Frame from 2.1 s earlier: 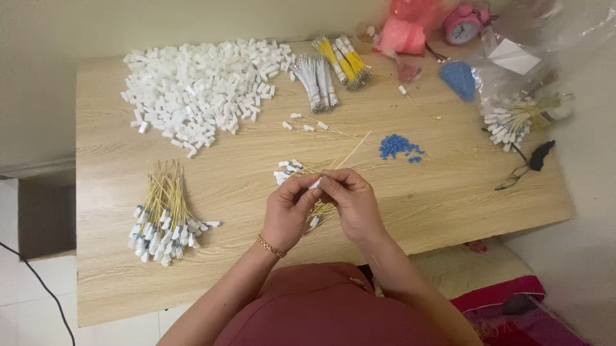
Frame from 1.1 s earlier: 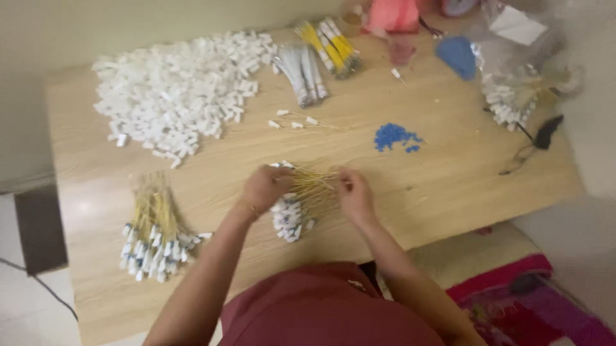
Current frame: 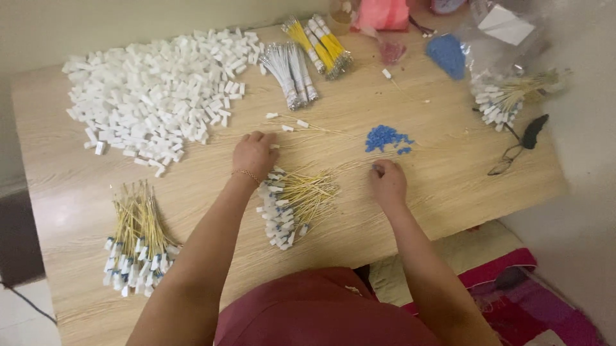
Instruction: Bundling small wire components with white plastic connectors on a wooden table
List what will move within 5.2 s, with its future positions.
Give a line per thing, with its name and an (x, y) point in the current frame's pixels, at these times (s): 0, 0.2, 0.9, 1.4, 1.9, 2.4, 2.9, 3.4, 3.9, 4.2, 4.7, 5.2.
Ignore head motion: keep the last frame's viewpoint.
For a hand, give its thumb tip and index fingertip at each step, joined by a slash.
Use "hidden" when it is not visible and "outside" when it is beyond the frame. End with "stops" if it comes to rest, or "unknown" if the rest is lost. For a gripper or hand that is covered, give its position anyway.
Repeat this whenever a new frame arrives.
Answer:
yellow wire with white connector: (285, 149) (286, 152) (309, 175) (314, 178) (318, 187) (315, 197) (302, 207) (304, 192) hidden hidden hidden hidden
yellow wire with white connector: (302, 131) (302, 131) (302, 131) (302, 131) (302, 131) (302, 131) (302, 131) (302, 131) (302, 131) (299, 135) (298, 161) (323, 183)
left hand: (275, 150)/(274, 140) (274, 151)/(274, 147) (290, 197)/(291, 188) (294, 203)/(293, 192) (302, 206)/(300, 195) (303, 209)/(303, 198) (298, 202)/(297, 195) (287, 197)/(286, 192) (284, 135)/(285, 126) (289, 138)/(289, 132) (292, 170)/(290, 164) (308, 204)/(307, 191)
right hand: (373, 170)/(377, 165) (371, 170)/(376, 168) (317, 188)/(314, 181) (322, 195)/(315, 183) (313, 201)/(314, 190) (307, 206)/(307, 194) (308, 209)/(301, 192) (330, 187)/(330, 179) (366, 151)/(373, 153) (368, 152)/(374, 156) (347, 177)/(344, 177) (315, 200)/(309, 198)

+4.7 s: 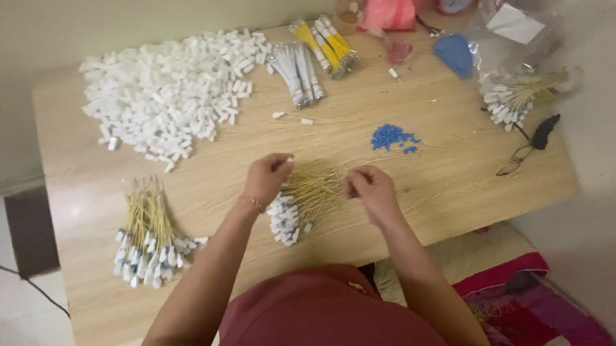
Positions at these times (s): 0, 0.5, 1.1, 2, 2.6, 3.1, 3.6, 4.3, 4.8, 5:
yellow wire with white connector: (302, 159) (324, 179) (324, 185) (296, 171) hidden hidden hidden hidden hidden hidden
yellow wire with white connector: (322, 124) (322, 124) (322, 124) (322, 124) (319, 123) (321, 151) (320, 182) (308, 198) (302, 174) hidden
left hand: (296, 167)/(294, 161) (311, 200)/(310, 187) (312, 203)/(311, 190) (282, 165)/(286, 159) (309, 129)/(306, 123) (294, 166)/(303, 159) (302, 201)/(309, 185) (299, 199)/(309, 186) (281, 176)/(285, 177) (271, 141)/(270, 131)
right hand: (350, 175)/(348, 175) (316, 195)/(311, 193) (316, 209)/(310, 197) (375, 158)/(378, 157) (358, 163)/(357, 164) (315, 172)/(321, 163) (313, 195)/(310, 187) (314, 205)/(307, 191) (365, 171)/(366, 166) (388, 154)/(393, 151)

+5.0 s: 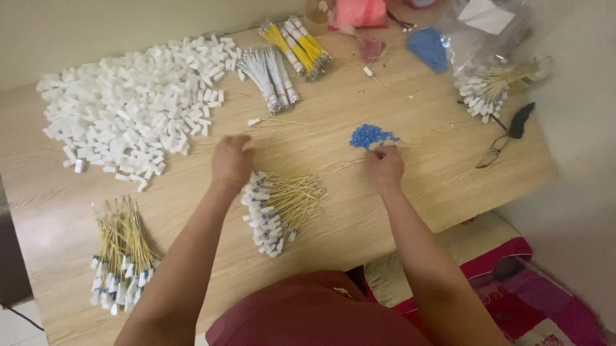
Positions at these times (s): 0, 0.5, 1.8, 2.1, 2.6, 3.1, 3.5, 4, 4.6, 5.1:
bundle of yellow wires with white connectors: (278, 206) (278, 206) (278, 206) (278, 206) (278, 206) (278, 206) (278, 206) (280, 211) (269, 214) (273, 219)
yellow wire with white connector: (272, 120) (269, 127) (285, 204) (287, 209) (284, 212) (283, 210) (268, 191) hidden hidden hidden
left hand: (250, 149)/(248, 138) (258, 132)/(257, 126) (266, 218)/(262, 205) (282, 226)/(273, 210) (277, 220)/(270, 214) (269, 210)/(262, 203) (252, 197)/(255, 192) (276, 179)/(268, 164) (264, 223)/(247, 204) (270, 235)/(251, 213)
right hand: (370, 153)/(375, 149) (357, 169)/(356, 169) (285, 237)/(293, 231) (284, 216)/(289, 211) (288, 222)/(282, 211) (290, 220)/(285, 207) (307, 239)/(306, 239) (298, 218)/(296, 220) (262, 196)/(279, 204) (241, 207)/(257, 211)

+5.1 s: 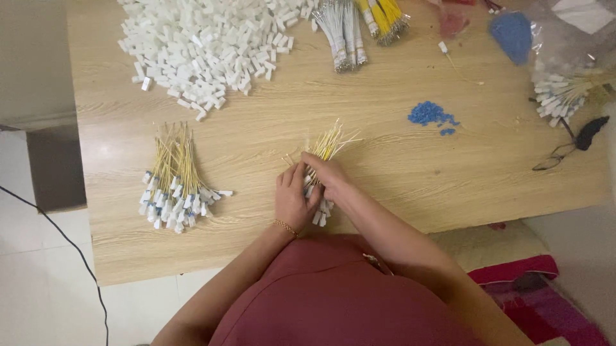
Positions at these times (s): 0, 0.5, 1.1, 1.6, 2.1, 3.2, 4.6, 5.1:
bundle of yellow wires with white connectors: (322, 173) (327, 173) (328, 180) (341, 172) (341, 171) (332, 168) (298, 157) (283, 154)
yellow wire with white connector: hidden hidden hidden hidden hidden hidden (330, 153) (428, 134)
left hand: (319, 186)/(305, 161) (289, 171)/(271, 156) (310, 162)/(315, 161) (313, 155)/(310, 129) (338, 198)/(324, 144) (350, 161)/(340, 142) (295, 121)/(306, 122) (275, 124)/(287, 132)
right hand: (297, 152)/(307, 163) (314, 157)/(315, 162) (311, 178)/(314, 174) (328, 159)/(332, 155) (323, 164)/(331, 153) (309, 149)/(318, 136) (340, 156)/(337, 151) (454, 145)/(462, 153)

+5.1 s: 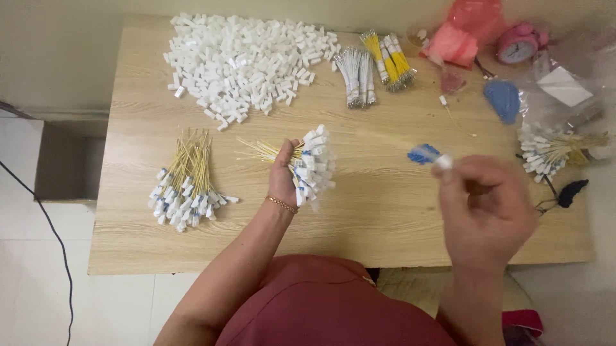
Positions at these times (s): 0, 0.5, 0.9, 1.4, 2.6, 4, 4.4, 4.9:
bundle of yellow wires with white connectors: (296, 163) (312, 171) (313, 172) (312, 169) (253, 174) (253, 172) (269, 175) (252, 175)
yellow wire with white connector: (424, 154) (340, 163) hidden hidden hidden hidden hidden hidden
left hand: (291, 139)/(300, 147) (307, 147)/(320, 139) (305, 145)/(316, 146) (308, 145)/(329, 139) (251, 158)/(266, 155) (257, 153)/(276, 150) (264, 156)/(277, 149) (240, 158)/(257, 152)
right hand: (444, 165)/(450, 171) (345, 167)/(346, 163) (347, 167)/(347, 164) (341, 166)/(345, 134) (308, 139)/(304, 122) (277, 187)/(276, 183) (299, 162)/(298, 137) (271, 185)/(264, 176)

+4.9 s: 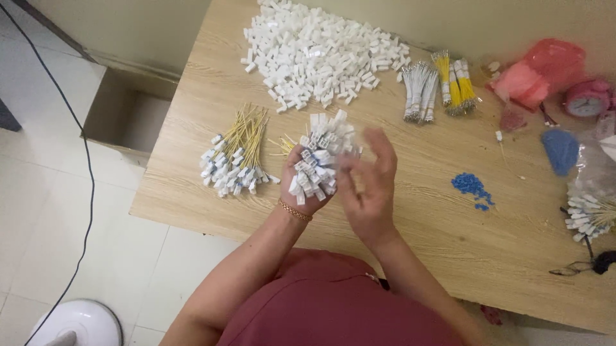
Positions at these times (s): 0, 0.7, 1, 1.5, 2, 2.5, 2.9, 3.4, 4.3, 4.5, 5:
bundle of yellow wires with white connectors: (316, 158) (321, 158) (322, 156) (319, 158) (326, 158) (326, 160) (328, 164) (331, 161) (328, 165) (324, 162) (330, 164)
left hand: (309, 139)/(327, 137) (318, 142)/(328, 142) (315, 138)/(327, 139) (313, 133)/(320, 138) (316, 136)/(326, 141) (296, 153)/(308, 156) (294, 150)/(308, 154) (293, 152)/(311, 156) (287, 156)/(311, 158) (291, 156)/(316, 160) (317, 138)/(353, 143)
right hand: (340, 170)/(338, 160) (332, 177)/(350, 169) (339, 174)/(351, 173) (360, 172)/(361, 155) (344, 178)/(350, 170) (340, 182)/(348, 174) (348, 178)/(358, 174) (343, 175)/(362, 177) (340, 179)/(363, 178) (333, 179)/(358, 174) (341, 168)/(360, 171)

